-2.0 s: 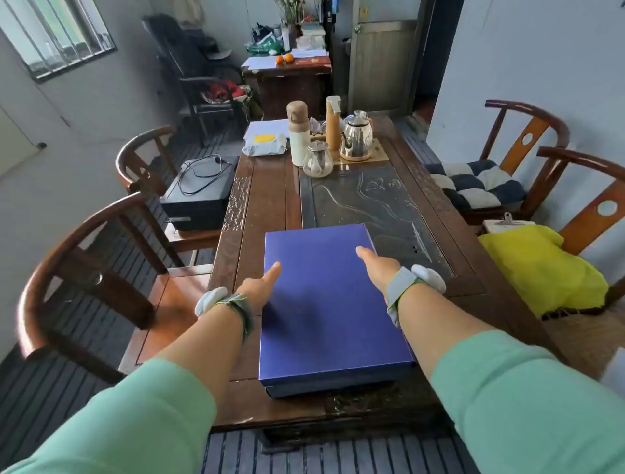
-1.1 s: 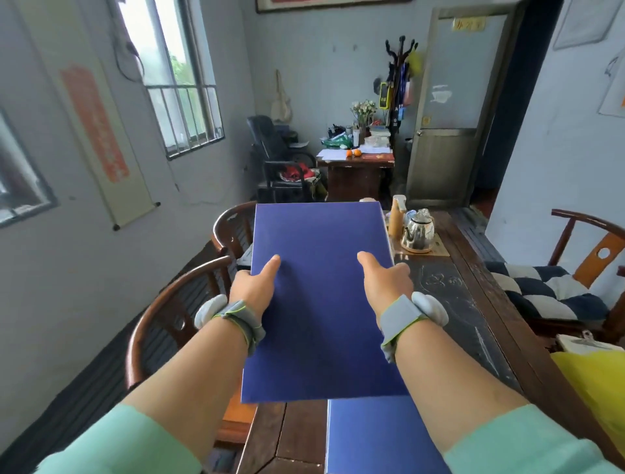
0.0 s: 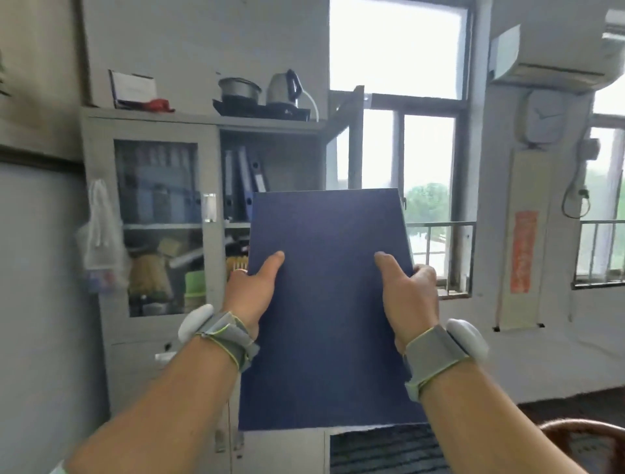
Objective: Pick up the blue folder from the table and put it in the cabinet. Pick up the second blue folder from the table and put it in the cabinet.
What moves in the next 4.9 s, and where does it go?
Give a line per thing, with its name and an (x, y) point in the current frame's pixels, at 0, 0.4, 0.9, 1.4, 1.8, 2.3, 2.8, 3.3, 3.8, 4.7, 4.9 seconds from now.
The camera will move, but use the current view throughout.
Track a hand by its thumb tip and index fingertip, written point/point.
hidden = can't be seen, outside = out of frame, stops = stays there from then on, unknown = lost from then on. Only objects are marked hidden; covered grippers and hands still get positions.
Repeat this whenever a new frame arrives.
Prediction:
dark blue box folder: (330, 308) (233, 250) (246, 208) (255, 185) (264, 177) (268, 184) (273, 181) (278, 181) (277, 186) stops
left hand: (280, 247)/(265, 264) (196, 225)/(207, 229) (228, 193)/(231, 192) (252, 177)/(249, 178) (266, 176)/(257, 178) (271, 194)/(265, 170) (271, 192)/(267, 173) (279, 200)/(280, 188) (293, 231)/(294, 222) outside outside
right hand: (379, 249)/(404, 260) (269, 212)/(293, 222) (265, 188)/(282, 193) (260, 179)/(273, 179) (268, 182)/(277, 182) (276, 188)/(280, 186) (274, 186)/(283, 185) (276, 186)/(279, 188) (291, 212)/(289, 223) outside outside

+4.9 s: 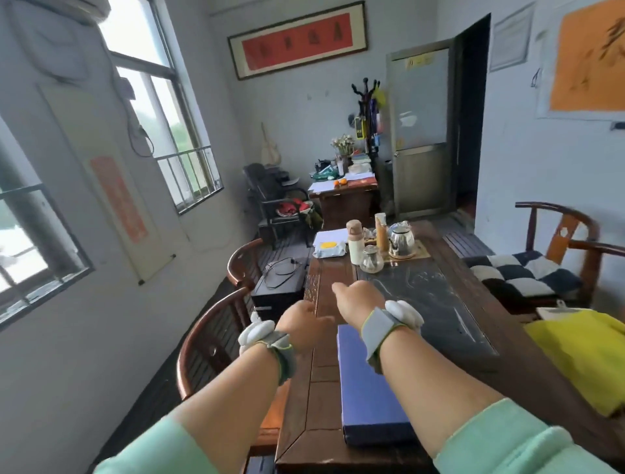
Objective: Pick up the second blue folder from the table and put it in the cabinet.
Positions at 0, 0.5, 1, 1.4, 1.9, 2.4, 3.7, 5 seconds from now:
grey-blue box folder: (371, 386) (371, 386) (378, 356) (355, 314) (200, 288) hidden hidden hidden
left hand: (335, 315)/(316, 328) (358, 328)/(344, 337) (361, 334)/(343, 350) (332, 290)/(309, 300) (158, 243)/(128, 265) unknown
right hand: (338, 286)/(343, 304) (393, 309)/(396, 319) (387, 323)/(393, 335) (361, 276)/(383, 280) (211, 205)/(247, 210) unknown

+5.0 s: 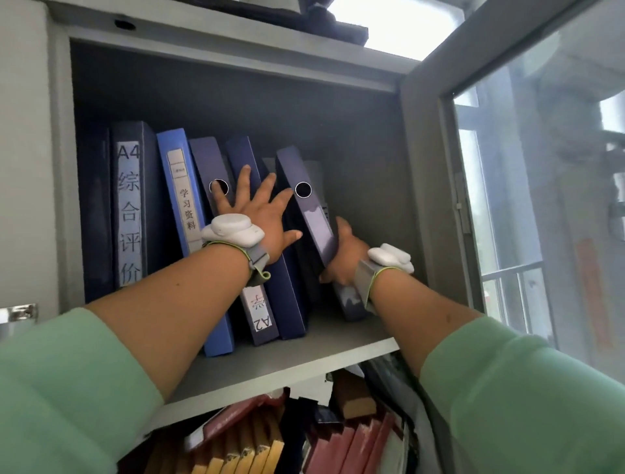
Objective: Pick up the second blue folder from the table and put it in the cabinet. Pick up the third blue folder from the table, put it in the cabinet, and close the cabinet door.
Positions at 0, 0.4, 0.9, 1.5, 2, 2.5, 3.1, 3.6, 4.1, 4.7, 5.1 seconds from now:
grey-blue box folder: (320, 233) (325, 220) hidden hidden hidden hidden hidden hidden hidden hidden hidden
left hand: (298, 228)/(287, 184) (331, 218)/(328, 188) unknown
right hand: (320, 280)/(342, 215) (333, 228)/(337, 221) unknown

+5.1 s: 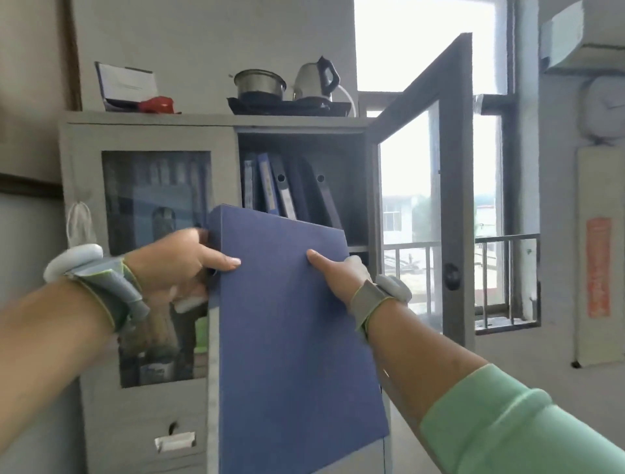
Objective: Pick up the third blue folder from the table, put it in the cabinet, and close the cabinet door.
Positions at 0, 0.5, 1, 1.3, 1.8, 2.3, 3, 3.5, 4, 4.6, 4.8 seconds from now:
lighter blue box folder: (293, 342) (299, 214) (321, 193) (327, 199) (335, 198) (331, 199) (322, 199) stops
grey glass-paned cabinet door: (418, 235) (418, 235) (418, 235) (418, 235) (418, 235) (418, 235) (418, 235) (406, 244) (331, 237) (305, 245) (307, 246)
left hand: (237, 264)/(240, 255) (288, 170)/(281, 167) (308, 159)/(294, 159) (325, 174)/(305, 162) (335, 204)/(331, 175) (333, 198)/(332, 176) (383, 158)/(378, 136) (389, 194)/(377, 152) (320, 216)/(310, 172) (256, 252)/(245, 212) (254, 253)/(245, 214)
right hand: (302, 246)/(334, 264) (305, 177)/(318, 182) (320, 186)/(328, 182) (323, 208)/(332, 194) (333, 207)/(343, 208) (331, 202)/(338, 202) (389, 163)/(406, 138) (420, 133)/(454, 112) (306, 161)/(332, 124) (243, 245)/(248, 219) (243, 252)/(249, 231)

